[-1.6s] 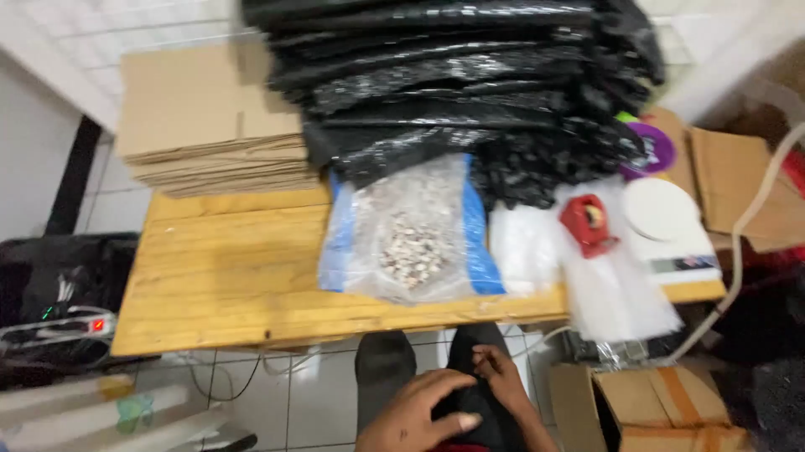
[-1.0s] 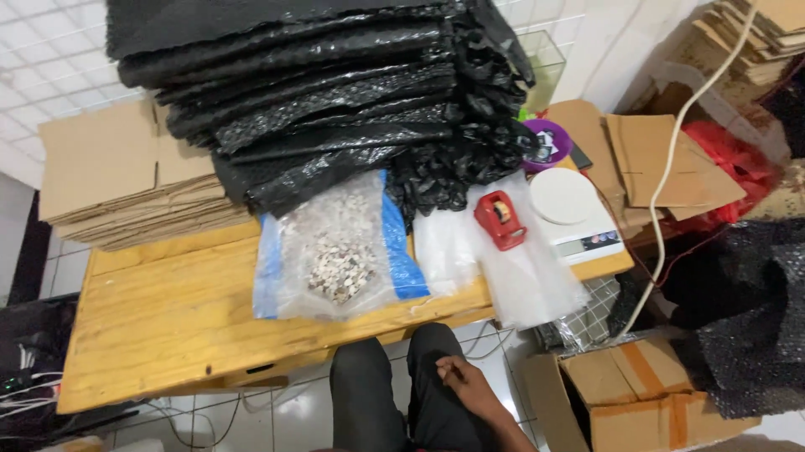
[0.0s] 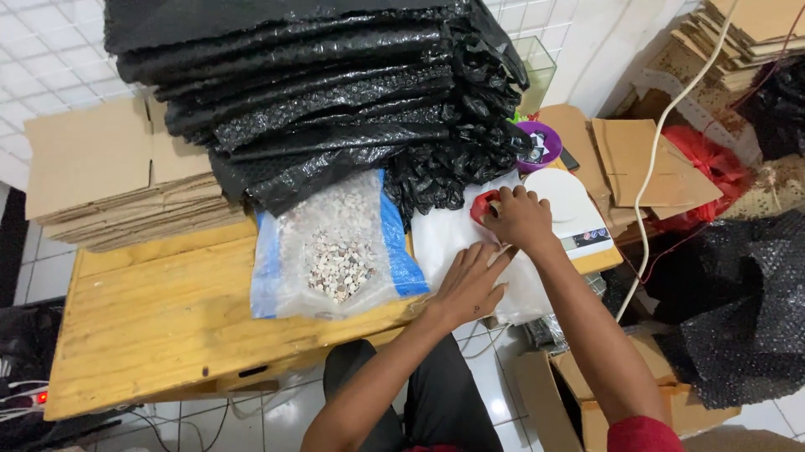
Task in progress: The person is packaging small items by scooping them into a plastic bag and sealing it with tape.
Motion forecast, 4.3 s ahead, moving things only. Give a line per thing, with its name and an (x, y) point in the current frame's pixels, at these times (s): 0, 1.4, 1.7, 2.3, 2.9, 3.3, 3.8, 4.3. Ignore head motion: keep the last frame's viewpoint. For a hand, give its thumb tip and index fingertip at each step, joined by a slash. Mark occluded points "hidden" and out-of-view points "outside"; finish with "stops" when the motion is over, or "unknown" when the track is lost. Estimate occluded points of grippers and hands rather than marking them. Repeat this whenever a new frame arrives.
red tape dispenser: (485, 207) (489, 225) stops
small clear plastic bag: hidden (349, 208) (356, 245) (363, 242) (370, 237) (364, 239) (368, 235) (370, 233)
left hand: (505, 283)/(509, 259) (325, 237)/(328, 238) (340, 291)/(358, 283) (365, 312)/(370, 301) (373, 296)/(370, 273) (371, 297)/(369, 276) (383, 308)/(378, 300) (363, 288)/(364, 286)
right hand: (486, 219)/(502, 196) (468, 199)/(479, 177) (411, 251)/(392, 214) (404, 250)/(396, 238) (398, 253)/(392, 245) (400, 252)/(392, 247) (402, 251)/(396, 242) (416, 249)/(409, 240)

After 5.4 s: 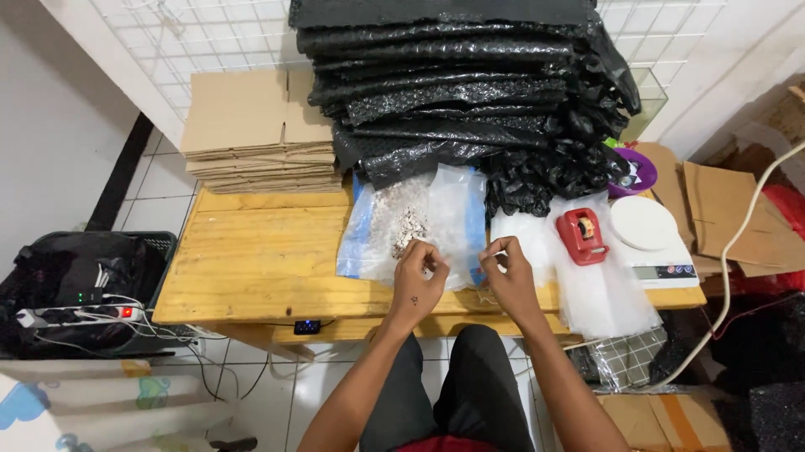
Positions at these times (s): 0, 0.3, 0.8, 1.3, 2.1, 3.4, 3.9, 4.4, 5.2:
small clear plastic bag: (455, 223) (455, 221) (456, 219) (448, 211) (450, 205) (452, 220) (452, 218) (450, 213) (457, 218)
left hand: (442, 264)/(439, 266) (444, 266)/(444, 265) (435, 248)/(436, 247) (432, 243)/(432, 237) (430, 248)/(427, 262) (432, 420)/(431, 397) unknown
right hand: (483, 253)/(488, 254) (484, 254)/(493, 248) (480, 270)/(478, 265) (478, 251)/(479, 247) (488, 236)/(481, 245) (473, 238)/(471, 251) (472, 238)/(470, 251) (474, 234)/(473, 252) (483, 240)/(483, 253)

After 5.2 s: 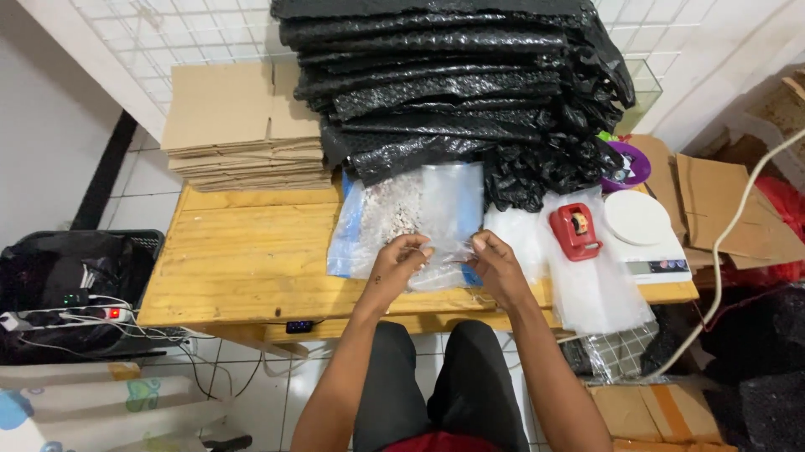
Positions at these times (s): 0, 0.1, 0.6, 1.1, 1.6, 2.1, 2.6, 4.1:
left hand: (433, 252)/(427, 241) (431, 250)/(427, 245) (432, 257)/(407, 246) (429, 251)/(399, 240) (421, 246)/(404, 243) (409, 245)/(411, 250) (415, 242)/(419, 235) (487, 224)/(482, 232)
right hand: (476, 238)/(476, 251) (474, 238)/(475, 251) (475, 236)/(474, 246) (444, 257)/(470, 244) (453, 249)/(468, 244) (473, 244)/(483, 246) (476, 240)/(475, 231) (500, 247)/(495, 255)

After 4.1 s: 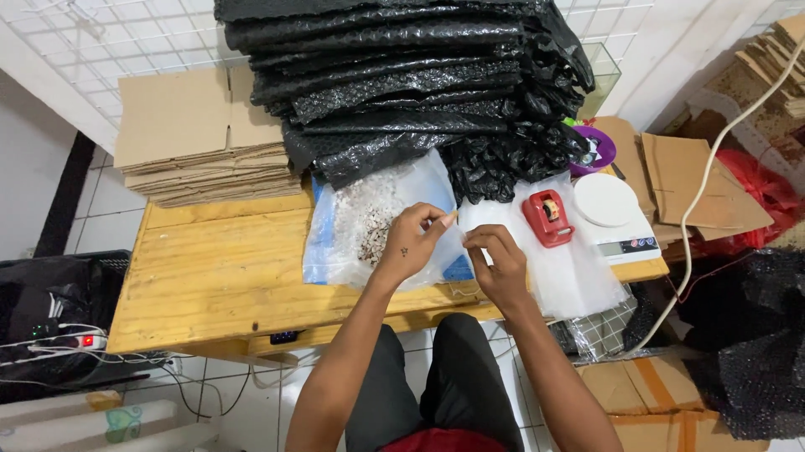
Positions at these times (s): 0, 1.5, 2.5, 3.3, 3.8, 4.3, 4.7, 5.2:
small clear plastic bag: (430, 211) (458, 227) (443, 209) (428, 217) stops
left hand: (454, 217)/(451, 226) (485, 199)/(469, 202) (420, 243)/(426, 235) (409, 251)/(420, 250) (410, 257)/(422, 265) (409, 258)/(423, 267) (405, 257)/(425, 261) (405, 257)/(431, 259)
right hand: (469, 239)/(464, 248) (505, 232)/(506, 244) (457, 254)/(468, 243) (421, 230)/(424, 238) (420, 237)/(422, 241) (423, 247)/(422, 249) (419, 247)/(417, 246) (426, 245)/(424, 255)

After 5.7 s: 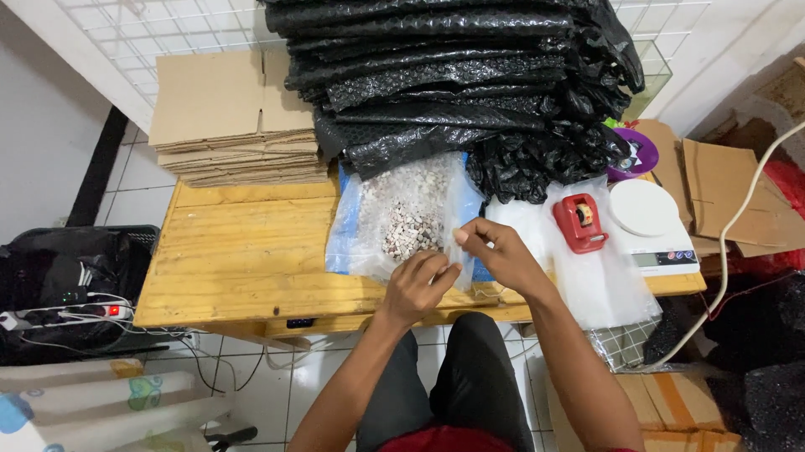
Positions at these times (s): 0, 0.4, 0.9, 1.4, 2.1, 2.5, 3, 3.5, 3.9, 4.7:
left hand: (441, 258)/(458, 268) (434, 255)/(447, 257) (442, 253)/(451, 251) (446, 257)/(453, 261) (432, 249)/(434, 253) (414, 252)/(421, 249) (425, 250)/(431, 252) (428, 256)/(429, 258) (426, 252)/(429, 250) (424, 247)/(429, 242)
right hand: (461, 231)/(456, 242) (455, 245)/(454, 249) (456, 243)/(455, 245) (456, 243)/(462, 253) (464, 250)/(472, 231) (474, 251)/(476, 239) (477, 266)/(481, 254) (486, 260)/(487, 253) (488, 262)/(488, 254) (484, 254)/(488, 244)

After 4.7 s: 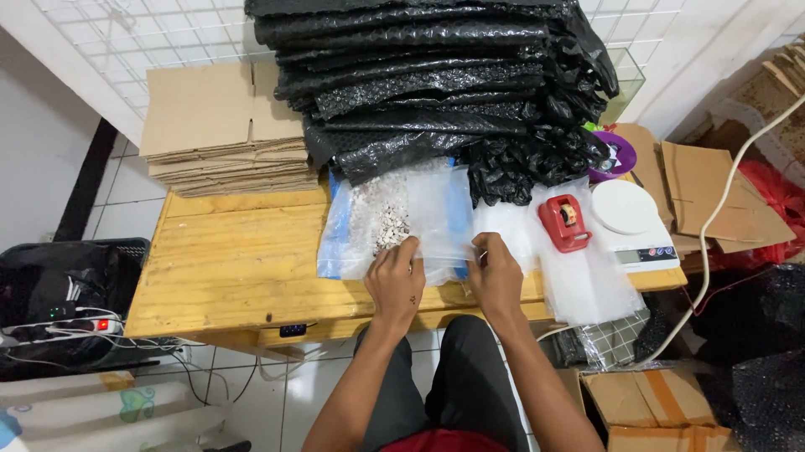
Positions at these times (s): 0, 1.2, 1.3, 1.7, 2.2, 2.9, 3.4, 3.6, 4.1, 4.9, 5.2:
left hand: (413, 249)/(418, 243) (418, 250)/(423, 237) (416, 250)/(421, 234) (420, 255)/(420, 224) (415, 246)/(426, 231) (412, 248)/(423, 229) (420, 254)/(421, 217) (420, 251)/(429, 226) (415, 257)/(423, 238) (425, 257)/(420, 247) (414, 265)/(424, 239)
right hand: (472, 254)/(476, 244) (477, 244)/(476, 239) (476, 245)/(474, 236) (476, 253)/(474, 230) (477, 243)/(480, 241) (473, 247)/(475, 233) (477, 252)/(472, 228) (474, 255)/(474, 228) (474, 249)/(473, 243) (477, 253)/(480, 245) (482, 248)/(489, 247)

